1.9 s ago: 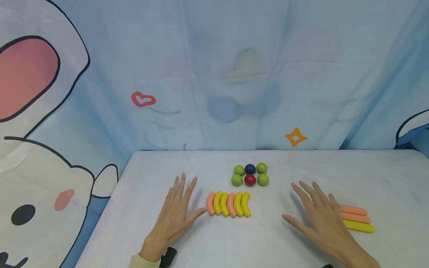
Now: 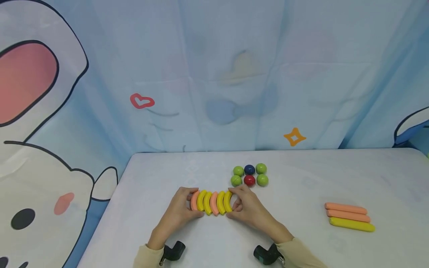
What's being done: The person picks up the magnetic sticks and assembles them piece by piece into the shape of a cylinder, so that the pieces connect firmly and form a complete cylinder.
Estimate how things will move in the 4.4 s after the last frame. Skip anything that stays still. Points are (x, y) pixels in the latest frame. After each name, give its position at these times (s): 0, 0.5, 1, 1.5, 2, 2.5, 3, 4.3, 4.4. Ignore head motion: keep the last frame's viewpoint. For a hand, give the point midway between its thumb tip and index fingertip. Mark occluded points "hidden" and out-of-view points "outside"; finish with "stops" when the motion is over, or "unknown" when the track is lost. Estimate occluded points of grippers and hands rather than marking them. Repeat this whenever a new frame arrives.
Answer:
bunch of curved pink and yellow magnetic sticks: (208, 203) (197, 200) (196, 200) stops
curved yellow magnetic stick: (227, 202) (216, 199) (215, 199) (215, 199) (218, 198) (229, 208) (233, 207) (237, 203) (237, 203)
curved yellow magnetic stick: (221, 203) (209, 200) (208, 200) (209, 195) stops
curved pink magnetic stick: (214, 203) (202, 201) stops
green magnetic ball: (236, 181) (236, 181) (236, 181) (236, 181) (234, 183) (237, 198) (258, 208) (252, 205) (252, 205)
left hand: (214, 200) (204, 198) (203, 198) (220, 189) (234, 196) (238, 206) (245, 206) (248, 201) (248, 201)
right hand: (240, 200) (228, 198) (228, 199) (245, 183) (243, 184) (247, 198) (264, 210) (258, 206) (258, 207)

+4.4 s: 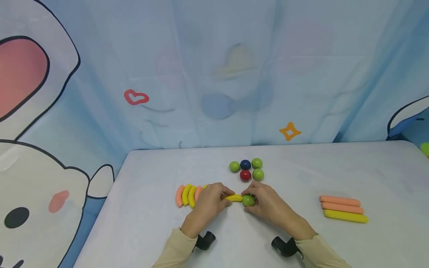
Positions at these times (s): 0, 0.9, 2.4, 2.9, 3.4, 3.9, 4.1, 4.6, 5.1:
curved yellow magnetic stick: (233, 198) (238, 200) (266, 194) (264, 194) (264, 192) (260, 192) (258, 192) (254, 192) (254, 196)
green magnetic ball: (248, 200) (252, 200) (283, 199) (279, 200) (279, 198) (275, 198) (272, 199) (267, 199) (265, 214)
red magnetic ball: (245, 176) (245, 176) (235, 186) (234, 190) (231, 191) (230, 192) (232, 193) (237, 194) (238, 194)
left hand: (244, 197) (244, 194) (250, 184) (248, 190) (246, 190) (244, 190) (246, 191) (252, 193) (253, 192)
right hand: (254, 201) (255, 198) (281, 195) (278, 194) (278, 193) (274, 193) (272, 194) (268, 194) (265, 196)

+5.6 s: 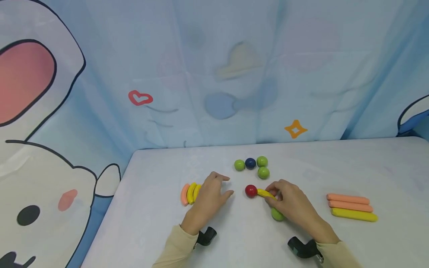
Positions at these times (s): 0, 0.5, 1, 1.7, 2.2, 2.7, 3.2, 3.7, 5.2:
curved yellow magnetic stick: (267, 195) (274, 194) (275, 194) (268, 196) (267, 196) (265, 197) (272, 208) (280, 220) (286, 213)
curved yellow magnetic stick: (212, 190) (216, 191) (224, 195) (239, 193) (238, 193) (239, 192) (239, 192) (253, 191) (266, 183)
green magnetic ball: (278, 214) (283, 213) (285, 214) (276, 217) (274, 218) (269, 221) (269, 225) (273, 230) (273, 221)
red magnetic ball: (251, 191) (258, 188) (259, 189) (253, 190) (252, 190) (252, 191) (253, 193) (272, 196) (282, 192)
green magnetic ball: (263, 173) (263, 173) (263, 173) (263, 173) (263, 173) (263, 173) (263, 173) (263, 173) (240, 185)
left hand: (243, 186) (231, 189) (238, 193) (252, 193) (251, 192) (251, 191) (251, 191) (259, 174) (253, 183)
right hand: (276, 195) (282, 194) (283, 195) (275, 196) (274, 195) (268, 192) (260, 193) (276, 195) (287, 190)

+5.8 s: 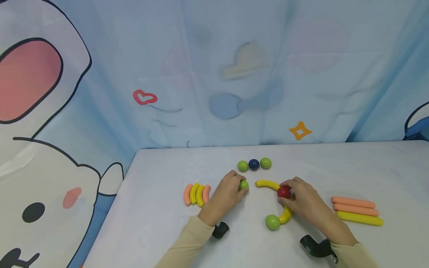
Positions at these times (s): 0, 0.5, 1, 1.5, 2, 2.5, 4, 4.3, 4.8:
curved yellow magnetic stick: (287, 214) (281, 215) (279, 215) (280, 215) (282, 216) (282, 217) (278, 220) (270, 223) (258, 221)
curved pink magnetic stick: (206, 194) (206, 194) (206, 194) (206, 194) (218, 194) (229, 193) (238, 193) (237, 197) (237, 197)
green magnetic ball: (272, 222) (267, 224) (264, 223) (266, 224) (268, 224) (268, 224) (266, 224) (257, 223) (246, 217)
red magnetic ball: (284, 193) (277, 194) (276, 194) (276, 192) (279, 193) (279, 194) (279, 195) (277, 199) (275, 202)
left hand: (257, 183) (259, 186) (259, 185) (247, 187) (226, 191) (243, 191) (252, 189) stops
right hand: (289, 192) (283, 193) (282, 193) (276, 188) (280, 190) (282, 192) (280, 222) (271, 221) (260, 217)

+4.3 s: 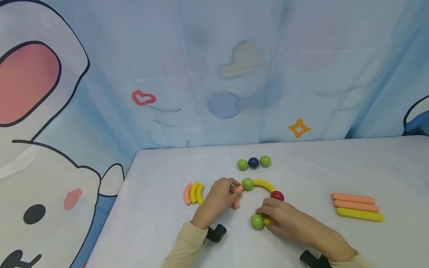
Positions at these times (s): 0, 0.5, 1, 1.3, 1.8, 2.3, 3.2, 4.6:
curved yellow magnetic stick: (270, 221) (258, 219) (252, 217) (256, 218) (259, 217) (256, 219) stops
curved yellow magnetic stick: (265, 184) (265, 186) (265, 187) (257, 183) (269, 194) (269, 196) (262, 187) (264, 189)
green magnetic ball: (257, 221) (246, 215) (242, 212) (242, 212) (241, 211) stops
red magnetic ball: (277, 197) (274, 201) (273, 202) (272, 202) (271, 203) (271, 208) stops
left hand: (252, 187) (252, 187) (252, 188) (251, 188) (256, 205) (253, 208) (253, 208) (252, 202)
right hand: (271, 219) (260, 215) (256, 212) (259, 198) (255, 180) (258, 184) (277, 213) (279, 206)

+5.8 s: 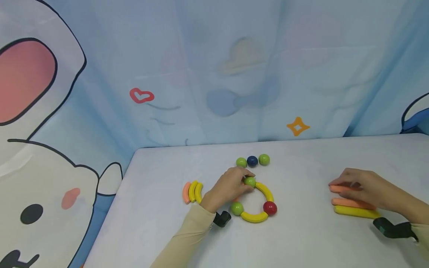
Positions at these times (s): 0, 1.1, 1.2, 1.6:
long straight pink magnetic stick: (349, 190) (333, 184) (318, 182) (256, 167)
left hand: (265, 181) (251, 189) stops
right hand: (342, 189) (323, 183) (311, 180) (265, 165)

